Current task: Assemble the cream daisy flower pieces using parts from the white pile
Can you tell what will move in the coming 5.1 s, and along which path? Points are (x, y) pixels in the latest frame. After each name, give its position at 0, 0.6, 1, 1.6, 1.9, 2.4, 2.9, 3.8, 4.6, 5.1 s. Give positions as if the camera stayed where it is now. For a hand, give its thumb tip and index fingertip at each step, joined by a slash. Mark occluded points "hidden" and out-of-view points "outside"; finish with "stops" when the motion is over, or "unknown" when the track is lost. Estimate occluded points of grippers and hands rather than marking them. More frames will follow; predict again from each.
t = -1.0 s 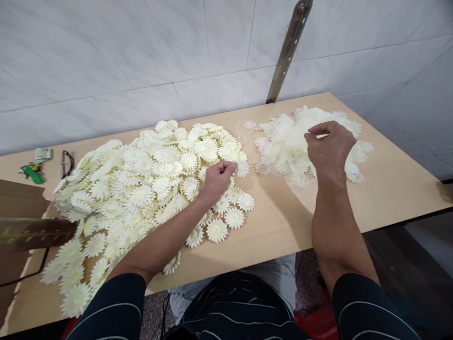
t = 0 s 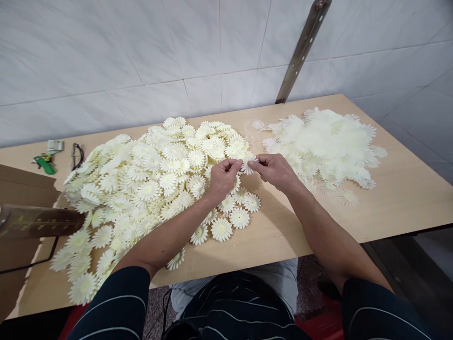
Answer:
white daisy flower piece: (247, 165) (248, 163) (249, 162) (248, 162) (248, 162) (249, 163) (254, 164) (314, 151) hidden hidden
left hand: (245, 159)/(242, 166) (248, 160)/(243, 164) (246, 163)/(242, 166) (243, 160)/(240, 165) (244, 160)/(241, 165) (245, 160)/(243, 164) (249, 163)/(247, 164) (246, 158)/(245, 166) (236, 154)/(237, 164) (244, 157)/(240, 169)
right hand: (243, 161)/(260, 171) (247, 153)/(262, 172) (250, 153)/(259, 158) (259, 152)/(266, 158) (257, 156)/(264, 155) (264, 154)/(267, 157) (254, 161)/(262, 159) (324, 146)/(314, 145) (231, 185)/(239, 187) (239, 163)/(250, 169)

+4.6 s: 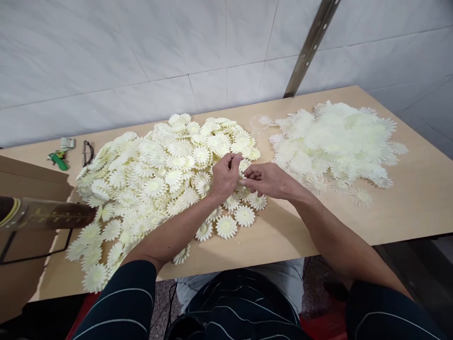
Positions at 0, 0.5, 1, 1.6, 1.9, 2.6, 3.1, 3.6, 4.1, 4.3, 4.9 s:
layered cream daisy flower piece: (244, 168) (250, 164) (247, 164) (251, 163) (247, 165) (252, 162) (251, 162) stops
left hand: (241, 151)/(242, 161) (250, 154)/(245, 166) (247, 151)/(241, 168) (253, 156)/(246, 167) (254, 153)/(246, 165) stops
right hand: (236, 183)/(244, 185) (245, 160)/(256, 166) (242, 156)/(257, 173) (251, 154)/(256, 149) (249, 162)/(249, 158) (257, 150)/(259, 154) (330, 126)/(339, 118) (247, 159)/(249, 158) (249, 157)/(251, 163) (248, 158)/(251, 159) (252, 156)/(253, 162)

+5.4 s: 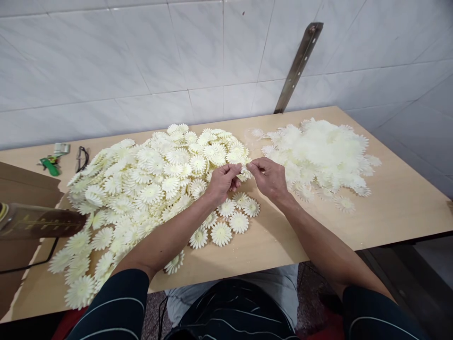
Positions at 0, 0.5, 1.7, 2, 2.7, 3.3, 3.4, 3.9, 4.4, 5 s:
left hand: (247, 159)/(238, 172) (246, 158)/(238, 172) (248, 161)/(242, 174) (253, 169)/(244, 167) (246, 175)/(244, 171) (247, 168)/(240, 169) (247, 169)/(241, 170) (251, 164)/(238, 169) stops
right hand: (248, 163)/(248, 171) (249, 161)/(251, 171) (245, 159)/(258, 175) (245, 159)/(252, 174) (253, 156)/(256, 162) (241, 175)/(242, 167) (244, 171)/(242, 168) (240, 173)/(241, 169) (238, 172)/(241, 169) (265, 153)/(264, 161)

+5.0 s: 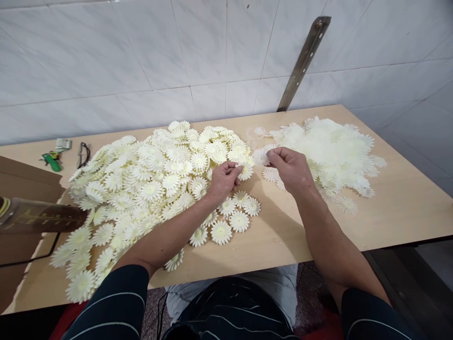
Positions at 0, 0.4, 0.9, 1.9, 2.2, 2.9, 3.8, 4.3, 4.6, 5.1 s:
thin white daisy petal layer: (263, 156) (294, 157) hidden hidden hidden hidden hidden hidden hidden hidden
left hand: (250, 163)/(238, 169) (247, 163)/(239, 169) (246, 163)/(242, 169) (251, 160)/(244, 169) (252, 164)/(242, 172) (247, 160)/(241, 171) (244, 170)/(244, 167) (254, 170)/(247, 169) (250, 166)/(243, 174) (244, 168)/(241, 177)
right hand: (267, 152)/(266, 160) (297, 156)/(295, 155) (287, 148)/(287, 152) (247, 158)/(260, 175) (248, 156)/(259, 173) (253, 153)/(260, 173) (250, 158)/(251, 173) (248, 157)/(252, 168) (242, 163)/(249, 169) (253, 152)/(252, 171)

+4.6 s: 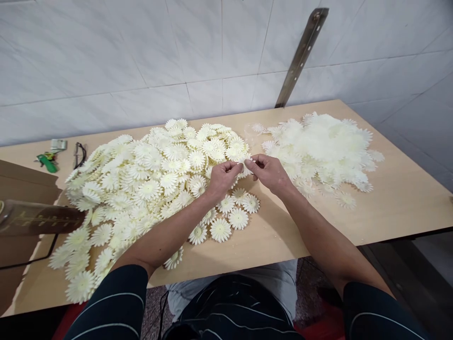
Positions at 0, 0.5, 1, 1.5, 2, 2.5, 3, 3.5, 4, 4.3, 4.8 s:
left hand: (248, 163)/(241, 171) (242, 166)/(239, 174) (241, 168)/(240, 175) (248, 159)/(240, 174) (248, 159)/(241, 170) (250, 162)/(239, 169) (246, 162)/(239, 169) (250, 164)/(243, 171) stops
right hand: (240, 160)/(248, 167) (251, 149)/(250, 168) (244, 165)/(257, 173) (245, 154)/(257, 171) (244, 164)/(244, 163) (250, 158)/(250, 163) (266, 145)/(268, 153) (251, 156)/(253, 162) (243, 162)/(260, 173) (245, 158)/(261, 172) (247, 157)/(250, 166)

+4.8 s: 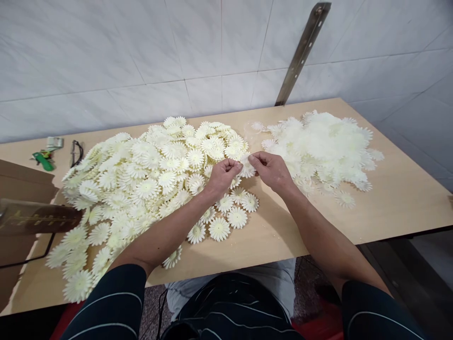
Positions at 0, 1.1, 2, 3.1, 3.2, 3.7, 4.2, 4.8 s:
layered cream daisy flower piece: (246, 167) (249, 169) (251, 176) (251, 167) (251, 167) (247, 168) stops
thin white daisy petal layer: hidden (251, 163) (247, 161) (298, 151) hidden hidden hidden hidden
right hand: (247, 155)/(250, 165) (249, 154)/(257, 156) (246, 164)/(252, 158) (300, 146)/(294, 147) (280, 145)/(277, 149) (242, 165)/(256, 173) (245, 158)/(265, 169) (242, 159)/(260, 170)

